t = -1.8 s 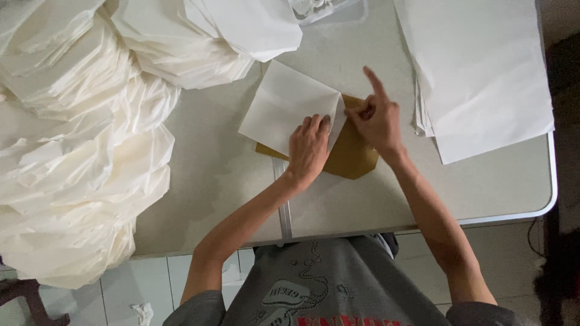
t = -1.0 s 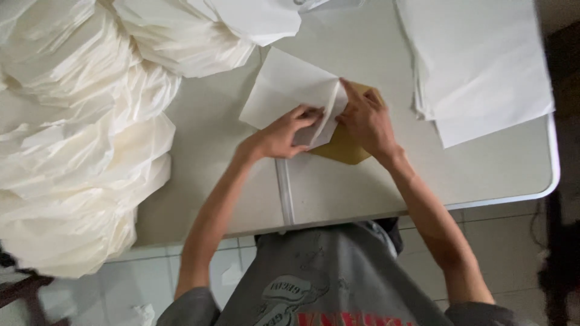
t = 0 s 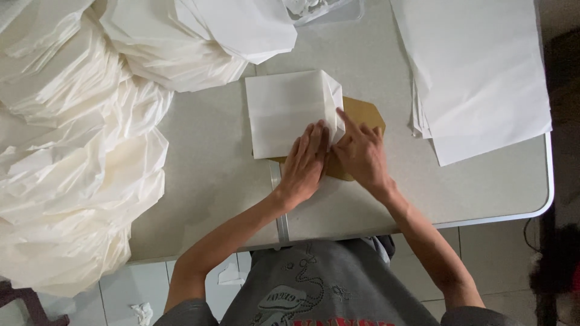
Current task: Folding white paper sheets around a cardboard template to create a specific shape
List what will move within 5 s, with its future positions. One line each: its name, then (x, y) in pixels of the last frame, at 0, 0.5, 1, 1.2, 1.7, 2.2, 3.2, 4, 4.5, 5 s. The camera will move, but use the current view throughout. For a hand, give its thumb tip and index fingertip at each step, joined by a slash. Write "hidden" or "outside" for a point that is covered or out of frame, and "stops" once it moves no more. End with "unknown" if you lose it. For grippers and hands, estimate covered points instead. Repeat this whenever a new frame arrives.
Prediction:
folded white paper bag: (293, 114) (306, 109) (331, 124) (333, 124) (335, 124) (336, 123) (340, 131) (347, 117) (348, 117) (335, 110)
left hand: (327, 158)/(326, 131) (327, 156)/(337, 133) (318, 159)/(317, 152) (310, 157)/(299, 135) (311, 164)/(304, 124) (301, 150)/(294, 95) (299, 85)/(283, 67) (303, 146)/(303, 143) (303, 145)/(302, 146) (297, 139)/(297, 140)
right hand: (337, 151)/(341, 110) (344, 142)/(354, 103) (326, 143)/(313, 112) (320, 161)/(308, 111) (304, 178)/(298, 150) (313, 161)/(297, 147) (308, 165)/(291, 160) (312, 144)/(307, 121) (315, 150)/(309, 122) (353, 134)/(355, 96)

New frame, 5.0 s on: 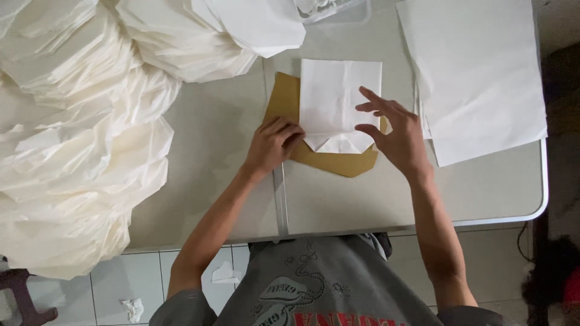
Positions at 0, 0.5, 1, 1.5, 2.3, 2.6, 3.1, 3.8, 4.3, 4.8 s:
folded white paper bag: (340, 105) (335, 108) (331, 108) (329, 109) (327, 108) (323, 103) (326, 102) stops
left hand: (301, 133)/(302, 134) (321, 135)/(323, 133) (318, 133)/(321, 130) (326, 129)/(326, 129) (327, 130)/(330, 127) (316, 130)/(322, 129) (320, 134)/(322, 127) (323, 134)/(327, 113) (317, 133)/(313, 121) (326, 156)/(327, 135)
right hand: (357, 128)/(362, 90) (336, 138)/(335, 110) (348, 133)/(347, 110) (338, 135)/(343, 110) (337, 128)/(339, 109) (342, 133)/(346, 109) (356, 128)/(356, 112) (329, 135)/(335, 103) (342, 135)/(340, 115) (331, 148)/(327, 137)

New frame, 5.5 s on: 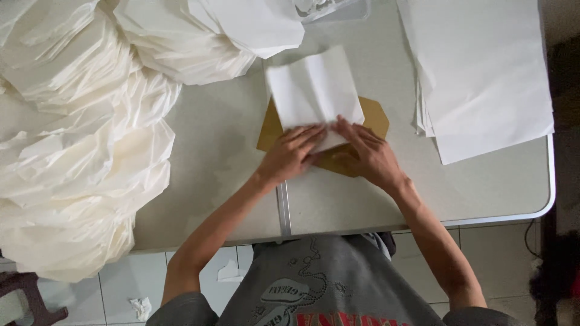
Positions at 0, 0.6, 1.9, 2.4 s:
folded white paper bag: (315, 98) (305, 133) (359, 130) (357, 130)
left hand: (321, 154)/(328, 134) (342, 168)/(336, 115) (321, 136)/(299, 94) (318, 135)/(308, 98)
right hand: (339, 153)/(339, 119) (344, 108)/(362, 70) (315, 135)/(324, 84) (313, 102)/(330, 55)

